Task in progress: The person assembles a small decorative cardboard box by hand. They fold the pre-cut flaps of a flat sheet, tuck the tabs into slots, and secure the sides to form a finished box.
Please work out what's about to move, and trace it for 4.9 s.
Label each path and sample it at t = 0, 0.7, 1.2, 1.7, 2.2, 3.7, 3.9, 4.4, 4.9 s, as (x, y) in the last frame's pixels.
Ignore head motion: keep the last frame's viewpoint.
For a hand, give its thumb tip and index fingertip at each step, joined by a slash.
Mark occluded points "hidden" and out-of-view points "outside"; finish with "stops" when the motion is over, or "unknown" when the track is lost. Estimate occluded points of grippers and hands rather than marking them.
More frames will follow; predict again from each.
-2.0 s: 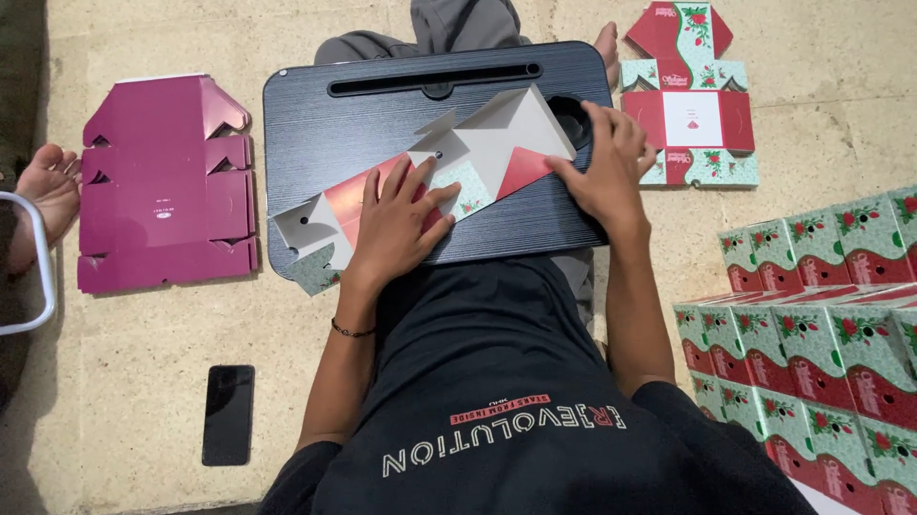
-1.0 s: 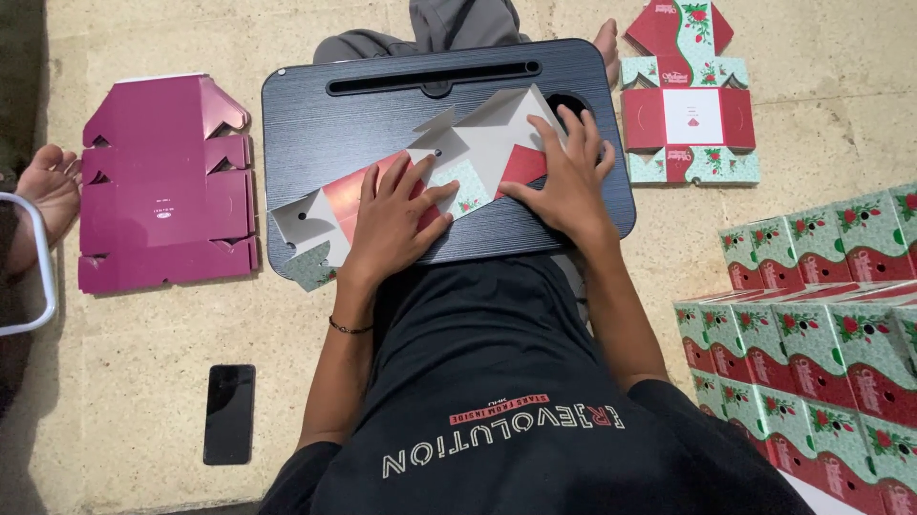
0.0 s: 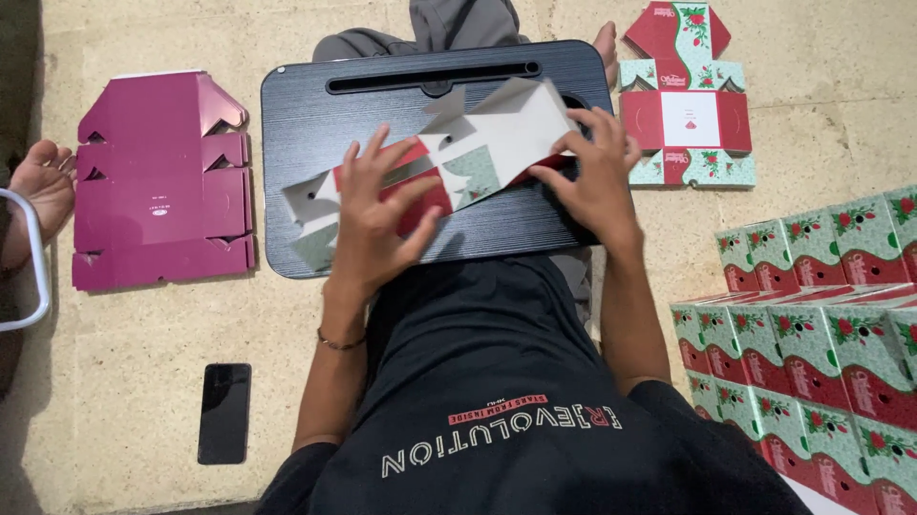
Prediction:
red and mint floral cardboard box: (433, 175) (453, 165) (460, 174) (474, 170) (482, 174) (472, 128) (460, 115) (481, 138) (473, 119)
left hand: (433, 205)/(437, 180) (359, 223)/(341, 220) (401, 202)/(392, 205) (417, 201)/(413, 208) (431, 201)/(425, 202) (448, 197)/(454, 194) (458, 197)/(460, 181) (411, 175)/(429, 169) (436, 182)/(463, 161)
right hand: (530, 172)/(556, 157) (454, 184)/(453, 158) (448, 202)/(444, 197) (449, 199)/(447, 195) (450, 193)/(448, 191) (475, 175)/(473, 177) (463, 179)/(449, 166) (515, 140)/(510, 117) (473, 137)/(471, 56)

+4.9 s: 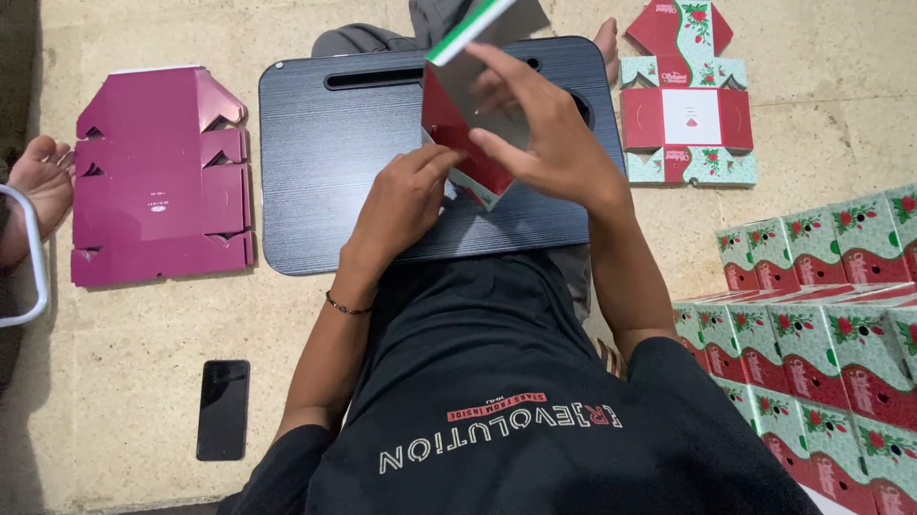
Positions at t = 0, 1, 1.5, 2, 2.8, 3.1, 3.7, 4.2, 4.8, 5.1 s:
red and mint floral cardboard box: (473, 114) (456, 131) (462, 132) (455, 125) (459, 112) (466, 113) (478, 120) (467, 122) (468, 143) (466, 157)
left hand: (436, 178)/(462, 157) (440, 170)/(448, 169) (458, 173)/(466, 174) (464, 175)/(471, 175) (464, 168)/(468, 168) (462, 170)/(467, 172) (440, 162)/(437, 149) (427, 38)/(400, 18) (400, 120)/(385, 133) (403, 152)/(405, 171)
right hand: (473, 133)/(471, 49) (489, 182)/(464, 151) (483, 183)/(469, 166) (472, 163)/(472, 168) (481, 158)/(479, 154) (468, 163)/(466, 156) (483, 194)/(481, 176) (528, 42)/(556, 51) (551, 118)/(568, 135) (535, 159)/(546, 183)

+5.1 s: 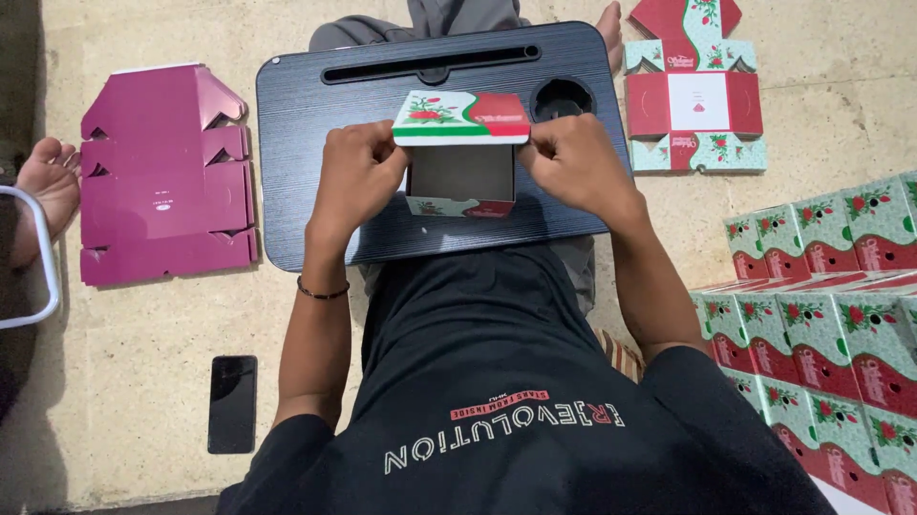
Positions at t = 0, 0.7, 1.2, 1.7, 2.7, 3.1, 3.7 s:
left hand: (397, 147)/(399, 166) (398, 169)/(404, 179) (400, 175)/(405, 181) (416, 184)/(399, 177) (420, 177)/(423, 165) (426, 177)/(415, 151) (441, 216)/(426, 110)
right hand: (532, 151)/(543, 175) (522, 149)/(528, 185) (508, 145)/(524, 187) (533, 173)/(539, 174) (517, 167)/(515, 157) (521, 162)/(524, 157) (523, 194)/(515, 136)

